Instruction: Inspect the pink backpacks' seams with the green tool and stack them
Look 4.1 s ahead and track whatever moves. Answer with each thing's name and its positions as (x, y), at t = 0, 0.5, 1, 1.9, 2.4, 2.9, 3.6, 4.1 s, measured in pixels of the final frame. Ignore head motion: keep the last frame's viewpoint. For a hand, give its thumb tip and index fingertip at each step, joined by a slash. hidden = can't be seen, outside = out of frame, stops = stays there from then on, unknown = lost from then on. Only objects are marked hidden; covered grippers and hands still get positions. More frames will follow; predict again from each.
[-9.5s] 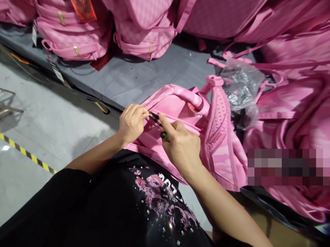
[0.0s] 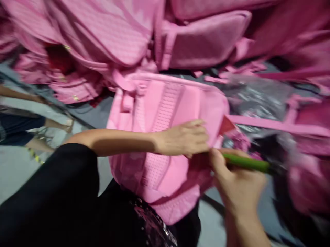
green pen-shaped tool: (243, 163) (233, 196) outside (202, 196) (200, 181) (200, 181) (192, 172) (190, 172)
pink camouflage backpack: (165, 144) (163, 148) (151, 224) (165, 185) (167, 182) (166, 175) (163, 170) (159, 170)
left hand: (196, 154)/(199, 146) (191, 158)/(196, 147) (167, 187)/(167, 175) (175, 152)/(227, 143) (183, 144)/(218, 135) (179, 142)/(220, 135) (182, 145)/(223, 133) (183, 147)/(218, 133)

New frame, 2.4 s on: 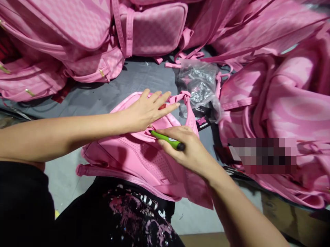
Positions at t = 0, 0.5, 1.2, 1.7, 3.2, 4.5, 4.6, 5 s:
green pen-shaped tool: (168, 141) (169, 141) (163, 138) (162, 138) (145, 132) (204, 125) (205, 126) (183, 157)
pink camouflage backpack: (147, 152) (146, 148) (143, 145) (140, 146) (153, 146) (144, 147) (149, 149) (141, 161)
black and pink card: (202, 123) (202, 123) (202, 123) (202, 123) (202, 123) (200, 121) (203, 121) (165, 131)
left hand: (154, 119)/(177, 104) (152, 118)/(179, 105) (155, 121)/(180, 103) (155, 122)/(177, 104) (131, 113)/(160, 94) (133, 111)/(158, 95) (133, 114)/(158, 93) (168, 112)/(164, 106)
right hand: (159, 141)/(154, 134) (164, 141)/(157, 134) (156, 137)/(153, 134) (155, 136)/(154, 135) (139, 129)/(136, 120) (200, 122)/(208, 124) (199, 124)/(204, 128) (185, 137)/(175, 125)

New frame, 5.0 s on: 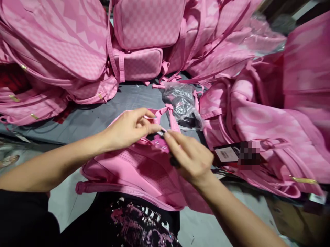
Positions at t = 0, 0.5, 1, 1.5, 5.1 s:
green pen-shaped tool: (174, 161) (171, 144) (144, 148) (142, 148) hidden
pink camouflage backpack: (142, 168) (138, 166) (142, 161) (140, 161) outside
pink camouflage backpack: (67, 41) (67, 41) (67, 41) (67, 41) (125, 142)
black and pink card: (159, 141) (145, 135) (133, 143) (134, 143) hidden
left hand: (158, 126)/(156, 122) (131, 139)/(131, 120) (114, 148)/(110, 126) (114, 149)/(109, 126) (93, 179)/(95, 158)
right hand: (174, 144)/(164, 135) (159, 139)/(155, 141) (146, 147)/(141, 146) (145, 147)/(142, 146) unknown

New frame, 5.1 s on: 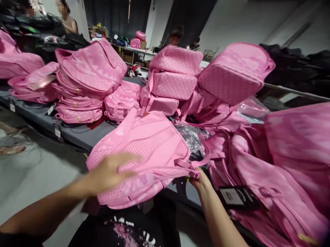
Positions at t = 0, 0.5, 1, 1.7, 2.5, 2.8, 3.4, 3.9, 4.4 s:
green pen-shaped tool: hidden (165, 177) (196, 175) (180, 166) (194, 171) (197, 184) (190, 178) stops
pink camouflage backpack: (142, 158) (154, 173) (147, 162) (147, 156) (139, 148) (139, 147) (137, 148) (150, 160) (146, 171)
left hand: (132, 172)/(136, 157) (122, 168)/(113, 161) unknown

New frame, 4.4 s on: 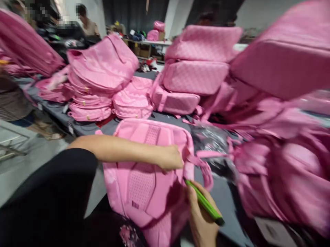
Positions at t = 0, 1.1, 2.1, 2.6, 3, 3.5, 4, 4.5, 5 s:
green pen-shaped tool: (204, 202) (180, 192) (171, 184) (169, 182) (168, 180) (158, 173) (156, 172) (154, 170) (147, 167)
pink camouflage backpack: (150, 178) (161, 196) (155, 186) (154, 187) (156, 187) (162, 191) (165, 193) (165, 192) (152, 188)
left hand: (170, 171)/(171, 169) (161, 165)/(182, 147) (158, 161)/(180, 149) (159, 160)/(179, 148) (155, 162)/(178, 147) (145, 156)/(171, 143) (142, 151)/(162, 137) (143, 150)/(162, 138) (144, 149)/(159, 137)
right hand: (188, 186)/(189, 183) (166, 187)/(167, 173) (164, 181)/(160, 174) (163, 178)/(161, 173) (162, 177)/(159, 172) (153, 171)/(153, 163) (151, 168)/(149, 161) (149, 165)/(147, 158) (143, 163)/(143, 157)

